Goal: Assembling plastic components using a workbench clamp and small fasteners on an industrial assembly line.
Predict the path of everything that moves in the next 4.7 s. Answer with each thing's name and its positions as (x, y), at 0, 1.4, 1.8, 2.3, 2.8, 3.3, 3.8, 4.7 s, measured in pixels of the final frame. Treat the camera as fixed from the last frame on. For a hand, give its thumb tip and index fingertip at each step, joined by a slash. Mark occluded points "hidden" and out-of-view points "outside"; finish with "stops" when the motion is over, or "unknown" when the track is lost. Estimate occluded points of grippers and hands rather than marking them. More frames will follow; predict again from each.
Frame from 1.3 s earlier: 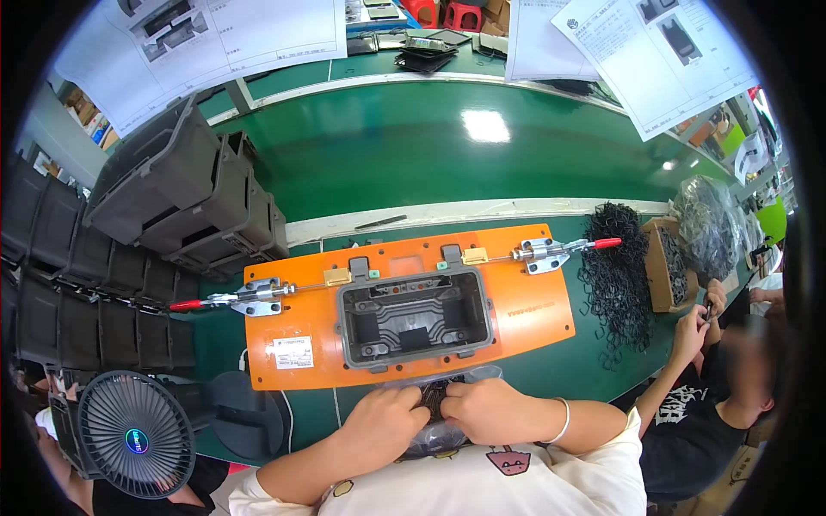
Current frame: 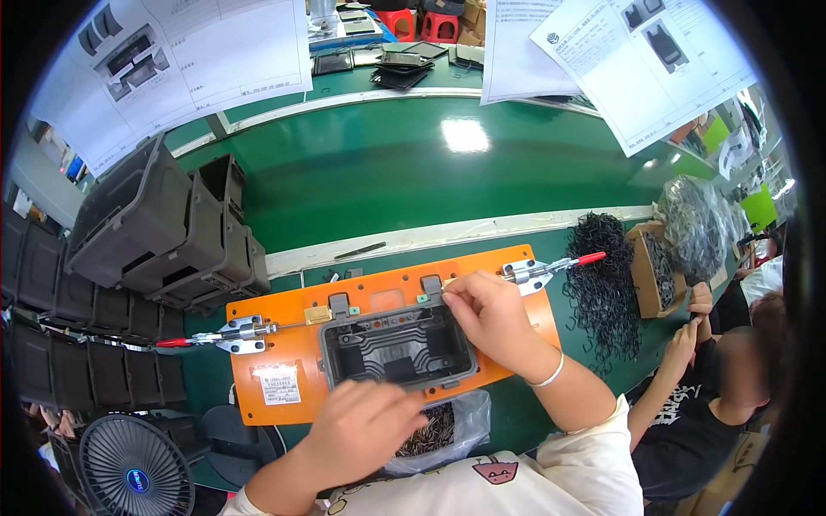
dark gray plastic box housing: (398, 351) (398, 351) (398, 351) (398, 351) (398, 351) (398, 351) (413, 343) (416, 290)
left hand: (418, 423)/(417, 406) (433, 312)/(417, 298) unknown
right hand: (455, 291)/(455, 284) (630, 193)/(632, 226) (463, 254)/(486, 275) (639, 211)/(631, 239) (478, 245)/(493, 270) (517, 304)/(540, 290) (474, 314)/(479, 296) (508, 272)/(536, 281)

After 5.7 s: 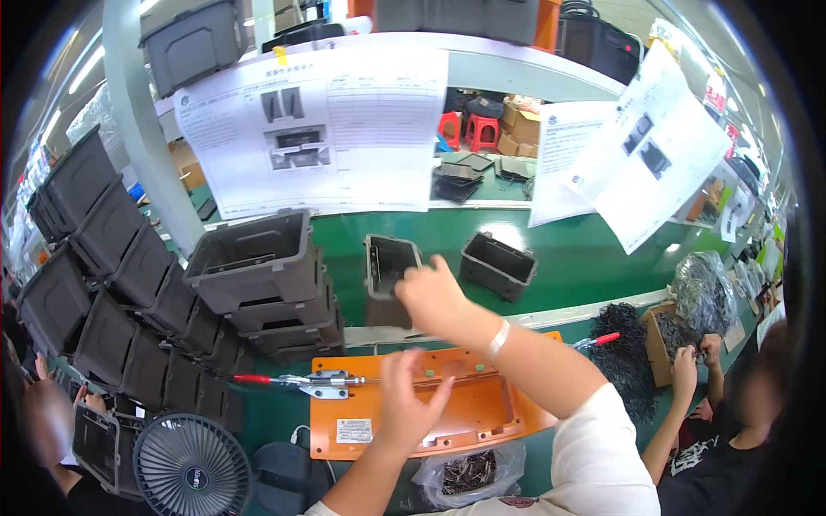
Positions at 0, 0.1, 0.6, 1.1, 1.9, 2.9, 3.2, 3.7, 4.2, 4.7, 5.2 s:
dark gray plastic box housing: (391, 279) (420, 308) (472, 393) (462, 394) (466, 398) (468, 398) (469, 399) (473, 399) (473, 398) (477, 401) (468, 402)
small gray plastic latch: hidden hidden (598, 417) (583, 422) (574, 377) (486, 363) stops
small gray plastic latch: hidden hidden hidden hidden hidden hidden hidden (585, 428) (562, 443) (535, 458) (505, 448)
left hand: (448, 381)/(417, 355) (448, 381)/(399, 350) (439, 438)/(416, 390) (421, 443)/(412, 383) (414, 451)/(409, 386) (489, 454)/(466, 401) (488, 455)/(464, 402) (482, 454)/(460, 402) (476, 445)/(467, 407) (472, 445)/(468, 415) (491, 470)/(489, 456)
right hand: (413, 313)/(409, 306) (427, 368)/(424, 357) (491, 434)/(483, 414) (585, 422)/(592, 408) (574, 378)/(587, 367) (478, 360)/(483, 355) (486, 353)/(493, 327) (576, 435)/(587, 420) (554, 449)/(557, 448) (525, 468)/(538, 457) (499, 461)/(497, 448)

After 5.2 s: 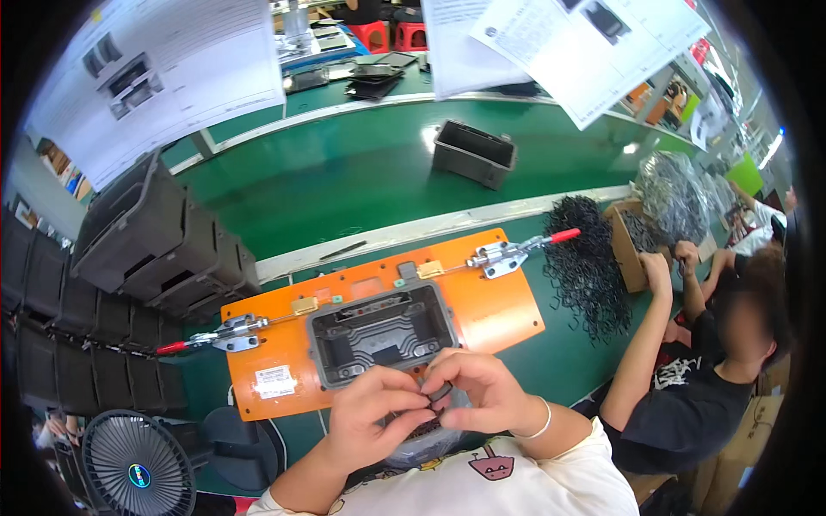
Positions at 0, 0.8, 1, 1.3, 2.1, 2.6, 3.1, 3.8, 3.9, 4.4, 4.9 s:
small gray plastic latch: (440, 391) (330, 301) (329, 302) (330, 302) (328, 294) stops
left hand: (431, 418)/(423, 401) (420, 378)/(375, 339) (421, 379)/(376, 340) (421, 379)/(376, 340) (415, 379)/(380, 348) (399, 433)/(402, 428) (347, 380)/(345, 374) (317, 317)/(316, 306) (313, 315)/(313, 305) (276, 333)/(284, 304) (159, 340)/(166, 336)
right hand: (436, 409)/(430, 392) (336, 297)/(332, 287) (331, 295)/(332, 285) (331, 291)/(333, 280) (334, 291)/(347, 264) (442, 416)/(440, 413) (445, 279)/(439, 268) (417, 294)/(411, 257) (388, 304)/(377, 263) (338, 315)/(325, 272) (334, 314)/(333, 279)

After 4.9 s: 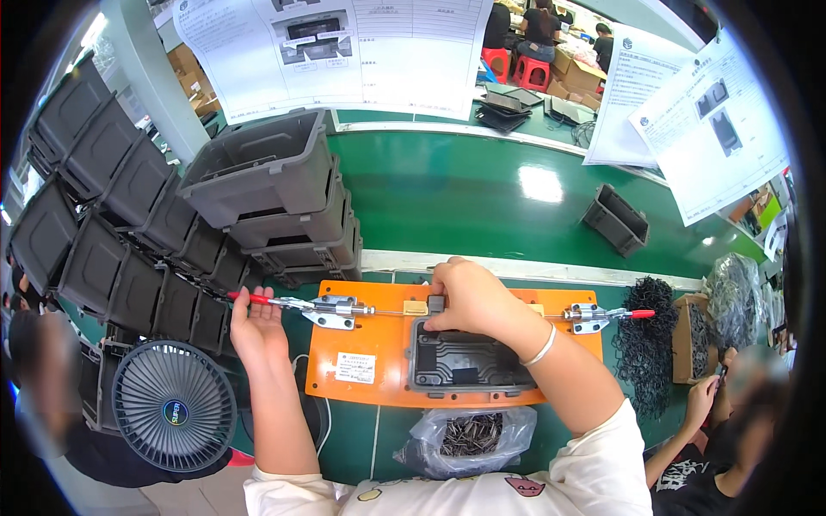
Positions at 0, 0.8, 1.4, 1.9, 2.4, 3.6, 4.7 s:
dark gray plastic box housing: (471, 359) (471, 359) (471, 359) (471, 359) (471, 359) (491, 364) (550, 223)
red-handled toggle clamp lever: (250, 298) (261, 290) (364, 296) (253, 300) stops
small gray plastic latch: (513, 305) (513, 305) (513, 305) (513, 305) (513, 305) (567, 305) hidden
small gray plastic latch: (436, 303) (436, 303) (435, 300) (431, 300) (426, 301) (479, 345) hidden
left hand: (240, 288)/(245, 285) (219, 245)/(231, 269) (376, 278)/(361, 299) (503, 334)/(494, 283) (508, 327)/(503, 285) (463, 412)/(427, 429) (403, 205)/(362, 179)
right hand: (433, 323)/(442, 291) (433, 319)/(444, 301) (433, 308)/(446, 293) (668, 299)/(659, 307) (542, 286)/(553, 254) (549, 347)/(559, 322) (596, 226)/(606, 220)

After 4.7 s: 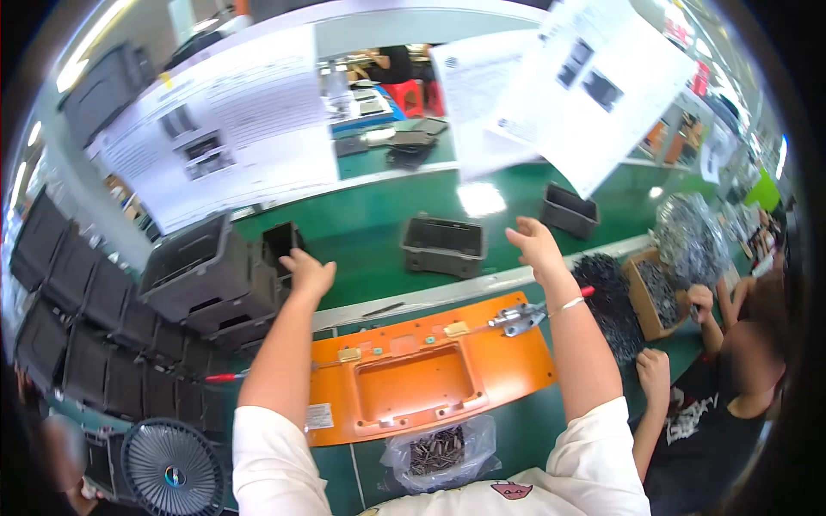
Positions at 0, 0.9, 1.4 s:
dark gray plastic box housing: (284, 249) (415, 368) (415, 380)
small gray plastic latch: hidden (579, 394) (466, 315)
left hand: (332, 265)/(291, 251) (366, 420)/(373, 404) (387, 441)/(386, 416)
right hand: (508, 230)/(520, 220) (586, 356)/(591, 356) (470, 320)/(465, 301)

